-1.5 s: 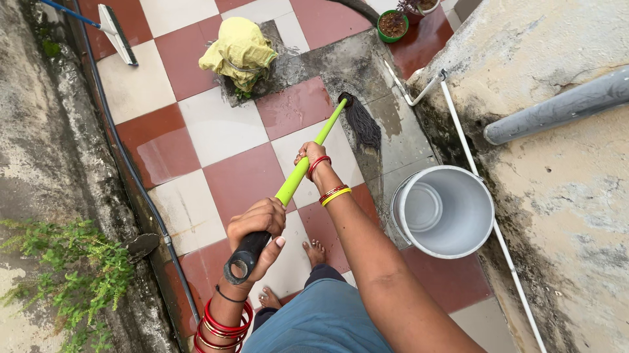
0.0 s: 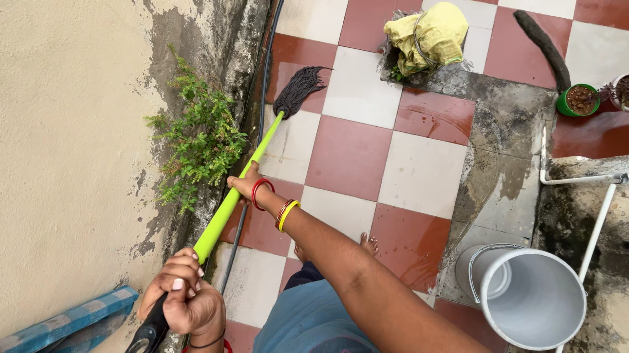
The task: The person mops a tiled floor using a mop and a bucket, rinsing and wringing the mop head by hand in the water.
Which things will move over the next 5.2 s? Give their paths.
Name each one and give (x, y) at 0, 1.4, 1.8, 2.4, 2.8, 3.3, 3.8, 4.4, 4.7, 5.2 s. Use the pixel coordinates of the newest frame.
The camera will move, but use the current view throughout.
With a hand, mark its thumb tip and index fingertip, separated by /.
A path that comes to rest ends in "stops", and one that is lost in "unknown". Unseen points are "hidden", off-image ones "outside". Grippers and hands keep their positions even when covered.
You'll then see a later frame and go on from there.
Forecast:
string mop with lime-green handle: (239, 188) (254, 170) (280, 166) (363, 174) (425, 204) (429, 212) (380, 205) (279, 199) (229, 214) (221, 222)
left hand: (180, 282)/(185, 294) (162, 232)/(164, 239) (162, 204)/(170, 216) (311, 162)/(311, 177) (403, 179)/(396, 190) (405, 189)/(390, 214) (352, 222)/(338, 246) (237, 262)/(242, 286) (164, 293)/(174, 315) (136, 300)/(146, 318)
right hand: (232, 184)/(257, 162) (229, 200)/(233, 195) (245, 188)/(246, 183) (355, 173)/(355, 172) (406, 199)/(408, 202) (429, 202)/(448, 222) (377, 186)/(380, 186) (276, 179)/(300, 167) (226, 201)/(238, 193) (221, 208)/(226, 204)

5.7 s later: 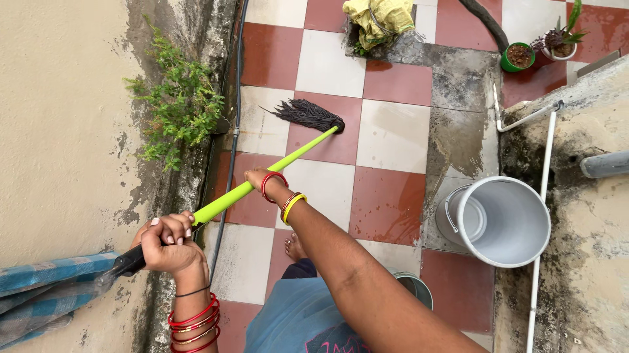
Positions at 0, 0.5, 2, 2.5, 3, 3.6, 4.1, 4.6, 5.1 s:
string mop with lime-green handle: (246, 186) (353, 191) (223, 239) (195, 254) (175, 236) (175, 204) (214, 168) (210, 191) (194, 252)
left hand: (155, 225)/(164, 241) (298, 195)/(295, 212) (185, 339)/(197, 349) (169, 350)/outside (137, 313)/(141, 320) (125, 255)/(127, 269) (215, 210)/(214, 219) (213, 241)/(209, 256) (159, 345)/outside
right hand: (248, 177)/(252, 182) (353, 182)/(353, 186) (219, 225)/(220, 223) (198, 242)/(212, 226) (182, 218)/(194, 201) (187, 182)/(184, 175) (251, 164)/(248, 162) (256, 190)/(251, 170) (219, 250)/(196, 236)

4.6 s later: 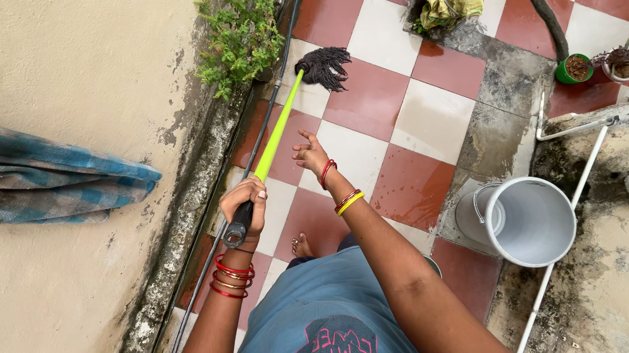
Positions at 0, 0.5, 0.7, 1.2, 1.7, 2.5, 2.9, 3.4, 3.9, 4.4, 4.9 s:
string mop with lime-green handle: (275, 139) (232, 192) (211, 206) (214, 210) (296, 182) (351, 211) (351, 228) (335, 239) (250, 224) (173, 267) (172, 284)
left hand: (263, 189)/(254, 202) (199, 270)/(190, 287) (149, 297)/(152, 315) (96, 283)/(103, 299) (229, 216)/(224, 227) (294, 207)/(288, 218) (285, 236)/(286, 249) (303, 285)/(288, 290) (219, 305)/(209, 311) outside outside
right hand: (300, 154)/(300, 133) (245, 198)/(228, 176) (224, 213)/(211, 198) (219, 213)/(216, 201) (295, 176)/(297, 169) (347, 205)/(340, 194) (348, 210)/(364, 209) (335, 210)/(335, 213) (250, 197)/(249, 199) (161, 266)/(167, 275) (155, 298)/(202, 266)

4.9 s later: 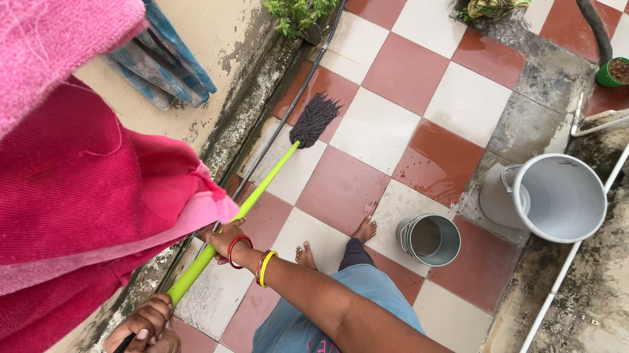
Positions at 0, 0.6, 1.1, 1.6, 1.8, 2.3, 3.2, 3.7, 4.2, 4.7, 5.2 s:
string mop with lime-green handle: (228, 226) (253, 159) (266, 127) (244, 166) (247, 177) (285, 186) (424, 242) (447, 247) (447, 208) (392, 183) (330, 201)
left hand: (149, 326)/(151, 336) (242, 202)/(241, 209) (257, 166)/(257, 170) (202, 206)/(199, 217) (185, 210)/(187, 220) (222, 193)/(223, 200) (403, 225)/(399, 231) (444, 222)/(430, 240) (469, 186)/(438, 207) (384, 174)/(360, 186) (288, 210)/(278, 224)
right hand: (208, 238)/(250, 222) (262, 170)/(273, 162) (302, 164)/(303, 160) (242, 181)/(227, 160) (238, 192)/(241, 183) (281, 188)/(280, 186) (406, 236)/(408, 233) (415, 235)/(440, 233) (405, 193)/(429, 188) (387, 166)/(399, 183) (328, 189)/(359, 198)

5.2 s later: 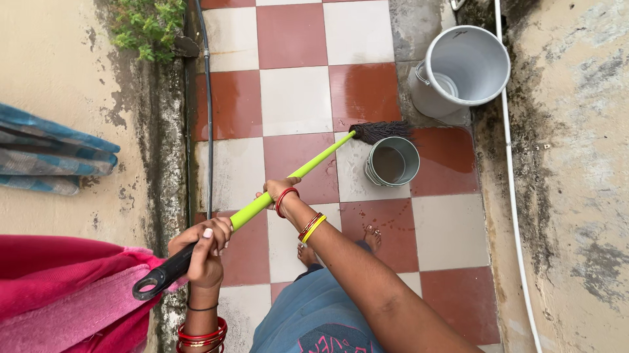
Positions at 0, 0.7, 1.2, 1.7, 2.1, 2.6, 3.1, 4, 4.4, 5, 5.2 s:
string mop with lime-green handle: (265, 199) (185, 260) (190, 256) (237, 250) (283, 227) (286, 212) (278, 208) (266, 196) (261, 188) (286, 194) (300, 200)
left hand: (208, 233)/(210, 250) outside outside (132, 327)/(161, 335) (217, 280)/(218, 292) (294, 260)/(266, 220) (301, 198)/(300, 193) (214, 230)/(224, 223) (179, 227)/(197, 217) (174, 216)/(196, 211) (217, 215)/(235, 208)
right hand: (268, 189)/(302, 180) (170, 287)/(189, 275) (157, 292)/(157, 287) (228, 236)/(235, 241) (277, 213)/(279, 217) (294, 218)/(286, 203) (276, 215)/(266, 201) (315, 168)/(312, 174) (305, 154)/(298, 160) (331, 172)/(321, 178) (332, 180)/(326, 183)

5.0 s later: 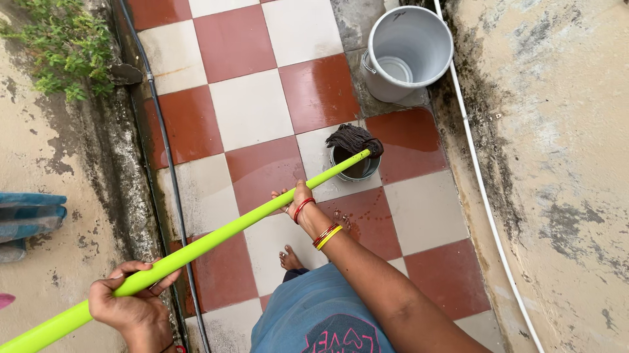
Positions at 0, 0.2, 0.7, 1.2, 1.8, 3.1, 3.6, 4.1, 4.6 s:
string mop with lime-green handle: (251, 218) (269, 221) (297, 215) (300, 199) (297, 208) (289, 174) (294, 181) (303, 196) (300, 203)
small grey-green bucket: (355, 160) (355, 160) (355, 160) (355, 160) (355, 160) (355, 160) (369, 153) (372, 183) (380, 186)
left hand: (108, 276)/(137, 263) (163, 264)/(186, 251) (276, 232)/(287, 229) (291, 199)/(301, 198) (320, 192)/(324, 190) (320, 167)/(298, 182) (308, 178)/(286, 193) (311, 189)/(291, 206) (306, 200)/(287, 215)
right hand: (301, 181)/(292, 189) (304, 189)/(299, 193) (313, 205)/(312, 194) (313, 199)/(312, 190) (322, 195)/(323, 187) (312, 173)/(316, 168) (312, 183)/(312, 178) (319, 204)/(320, 197) (323, 212)/(323, 205)

